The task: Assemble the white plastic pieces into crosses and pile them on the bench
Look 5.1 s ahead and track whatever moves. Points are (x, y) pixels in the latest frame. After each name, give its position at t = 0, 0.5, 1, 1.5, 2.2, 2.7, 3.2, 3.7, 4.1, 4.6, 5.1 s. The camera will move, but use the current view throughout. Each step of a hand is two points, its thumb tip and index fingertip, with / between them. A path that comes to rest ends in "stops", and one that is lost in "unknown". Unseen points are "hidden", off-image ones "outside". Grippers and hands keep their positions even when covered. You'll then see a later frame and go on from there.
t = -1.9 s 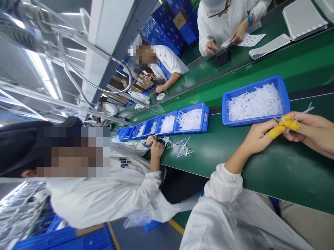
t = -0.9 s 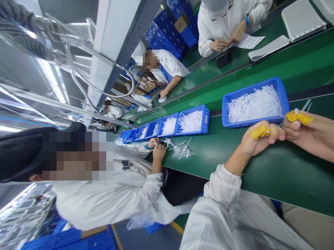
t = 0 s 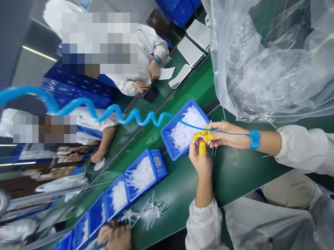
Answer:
left hand: (202, 141)/(199, 137) (206, 142)/(202, 138) (206, 139)/(204, 138) (205, 137)/(205, 135) (204, 138)/(205, 136) (205, 138)/(206, 135) (207, 138)/(207, 136) (205, 138)/(203, 133) (206, 138)/(205, 136) (206, 139)/(207, 139) (202, 137)/(210, 138)
right hand: (203, 138)/(204, 136) (202, 138)/(204, 138) (203, 127)/(206, 127) (203, 137)/(205, 130) (204, 135)/(207, 126) (205, 136)/(207, 128) (205, 139)/(207, 132) (202, 136)/(205, 130) (203, 137)/(207, 132) (203, 140)/(206, 135) (204, 131)/(207, 128)

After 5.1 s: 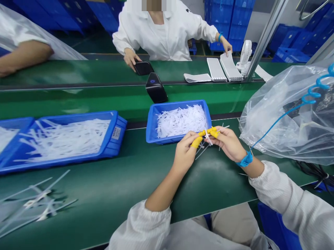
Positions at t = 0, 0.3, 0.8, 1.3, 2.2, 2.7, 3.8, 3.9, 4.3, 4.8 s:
left hand: (202, 138)/(206, 143) (200, 138)/(204, 147) (202, 138)/(199, 133) (205, 140)/(199, 137) (204, 140)/(201, 135) (205, 142)/(200, 140) (200, 138)/(196, 138) (199, 137)/(196, 139) (201, 137)/(198, 139) (205, 138)/(203, 137)
right hand: (211, 132)/(209, 133) (211, 133)/(210, 132) (208, 137)/(207, 134) (208, 137)/(207, 136) (207, 137)/(207, 136) (207, 138)/(206, 136) (204, 142)/(204, 132) (205, 142)/(203, 132) (205, 141)/(201, 135) (206, 139)/(202, 136)

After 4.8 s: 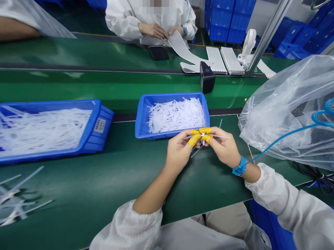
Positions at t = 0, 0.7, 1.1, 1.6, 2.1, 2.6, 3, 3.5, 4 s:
white plastic cross: (202, 136) (202, 136) (202, 133) (203, 134) (208, 142) stops
white plastic cross: (11, 217) (11, 217) (11, 217) (11, 217) (11, 217) (11, 217) (11, 217) (11, 217) (0, 217)
left hand: (203, 136)/(200, 135) (201, 136)/(200, 136) (201, 135)/(198, 139) (196, 133)/(198, 146) (195, 134)/(199, 145) (199, 136)/(199, 148) (201, 137)/(203, 136) (123, 161)/(123, 150) (29, 210)/outside
right hand: (204, 137)/(200, 133) (203, 139)/(197, 133) (209, 131)/(206, 129) (215, 126)/(215, 129) (212, 131)/(211, 133) (209, 135)/(208, 136) (216, 133)/(218, 121) (218, 135)/(217, 122) (212, 138)/(209, 131)

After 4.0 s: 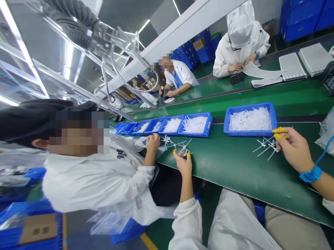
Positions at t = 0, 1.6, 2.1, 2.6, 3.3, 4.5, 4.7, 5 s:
white plastic cross: (183, 152) hidden hidden hidden outside outside stops
right hand: (278, 139)/(274, 133) (258, 132)/(263, 131) unknown

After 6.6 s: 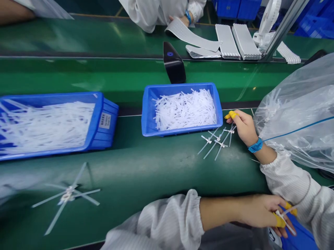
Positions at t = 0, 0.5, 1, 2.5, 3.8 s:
white plastic cross: (281, 215) (281, 215) (281, 216) (196, 139) (207, 144)
left hand: (289, 229)/(294, 220) (289, 229)/(297, 221) (288, 232)/(294, 222) (180, 127)/(193, 122) (214, 146)/(204, 142)
right hand: (230, 112)/(226, 119) (230, 112)/(226, 120) (230, 114)/(229, 111) (209, 149)/(209, 138) (214, 146)/(214, 149)

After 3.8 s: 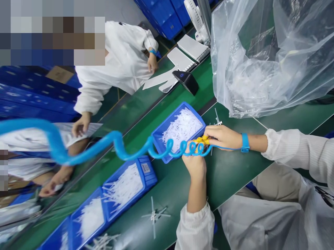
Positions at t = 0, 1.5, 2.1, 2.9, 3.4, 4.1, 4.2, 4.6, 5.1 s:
left hand: (204, 142)/(199, 143) (204, 142)/(200, 142) (195, 142)/(191, 144) (201, 142)/(198, 141) (204, 144)/(203, 145) (203, 148)/(208, 156) (202, 147)/(207, 156) (207, 147)/(211, 154) (208, 148)/(210, 157)
right hand: (206, 141)/(208, 144) (208, 140)/(206, 139) (204, 136)/(213, 131) (204, 140)/(199, 141) (205, 142)/(199, 142) (207, 148)/(205, 147) (207, 148)/(205, 147) (206, 147)/(205, 147) (207, 152)/(207, 149)

